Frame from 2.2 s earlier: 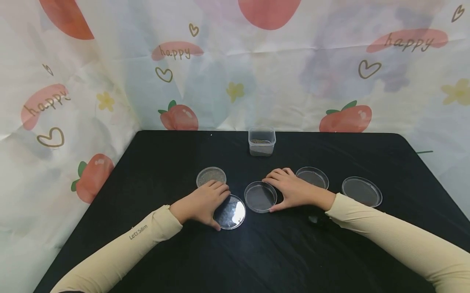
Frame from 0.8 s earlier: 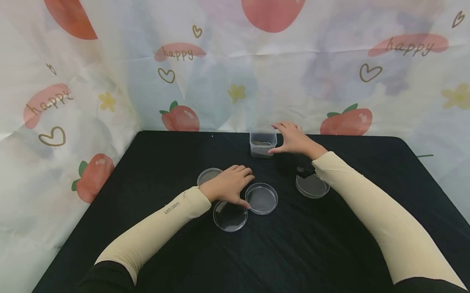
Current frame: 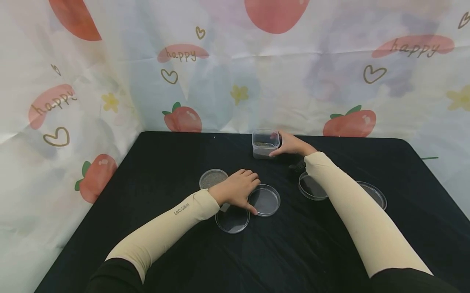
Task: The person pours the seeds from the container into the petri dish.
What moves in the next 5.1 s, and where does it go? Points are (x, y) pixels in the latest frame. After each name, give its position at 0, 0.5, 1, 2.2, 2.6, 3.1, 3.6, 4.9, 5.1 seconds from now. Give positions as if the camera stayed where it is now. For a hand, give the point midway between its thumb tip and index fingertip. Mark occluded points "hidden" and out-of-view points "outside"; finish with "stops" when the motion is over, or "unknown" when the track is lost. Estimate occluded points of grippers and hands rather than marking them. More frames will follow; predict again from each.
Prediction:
clear plastic seed container: (266, 145) (263, 144) (267, 141) (282, 166) (281, 171) (282, 174) (281, 175) stops
right hand: (279, 145) (277, 144) (282, 140) (298, 166) (297, 168) (297, 172) (295, 174) stops

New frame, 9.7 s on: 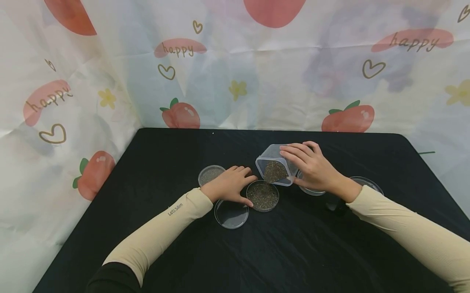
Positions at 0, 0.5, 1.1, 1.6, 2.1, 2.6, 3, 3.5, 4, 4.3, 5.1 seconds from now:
clear plastic seed container: (278, 165) (277, 167) (275, 166) (274, 157) (262, 143) (257, 144) (263, 146) stops
right hand: (293, 165) (294, 167) (292, 166) (290, 157) (276, 142) (270, 144) (277, 145) (284, 145) (284, 167) (282, 187) (273, 196)

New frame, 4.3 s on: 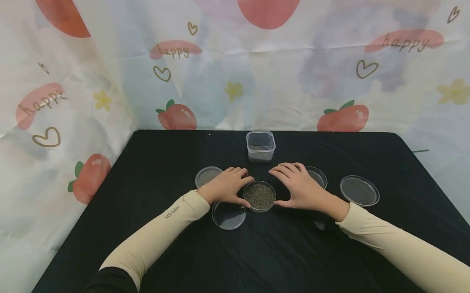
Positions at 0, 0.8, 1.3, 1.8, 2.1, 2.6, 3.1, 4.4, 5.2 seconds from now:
clear petri dish lid: (228, 213) (228, 213) (228, 213) (228, 213) (228, 213) (229, 214) (228, 204) (243, 184) (260, 193)
left hand: (260, 193) (260, 192) (260, 192) (247, 198) (236, 206) (234, 212) (233, 202) (259, 187) (276, 195)
right hand: (279, 187) (270, 196) (271, 195) (273, 195) (274, 195) (274, 195) (274, 195) (277, 193) (282, 193)

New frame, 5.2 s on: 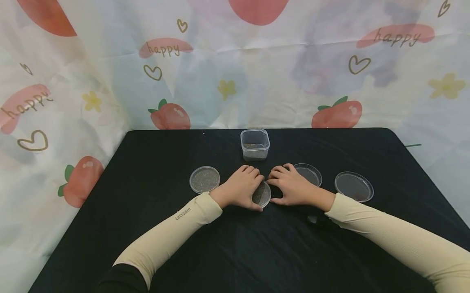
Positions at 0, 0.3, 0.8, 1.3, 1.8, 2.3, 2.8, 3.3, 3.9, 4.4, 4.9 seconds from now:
left hand: (271, 194) (270, 194) (270, 195) (269, 194) (264, 169) (249, 147) (250, 143) (254, 143) (255, 144) (259, 147) (264, 145)
right hand: (277, 192) (276, 192) (275, 193) (277, 189) (299, 173) (317, 175) (318, 180) stops

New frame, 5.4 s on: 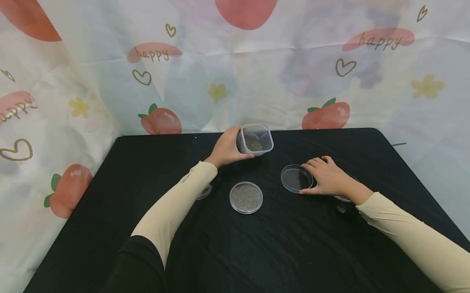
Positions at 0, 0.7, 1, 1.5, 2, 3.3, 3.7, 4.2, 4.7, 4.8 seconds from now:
clear plastic seed container: (255, 141) (263, 146) (268, 146) (276, 149) (281, 151) (288, 154) stops
left hand: (258, 142) (266, 145) (272, 146) (279, 148) (283, 151) (290, 154) stops

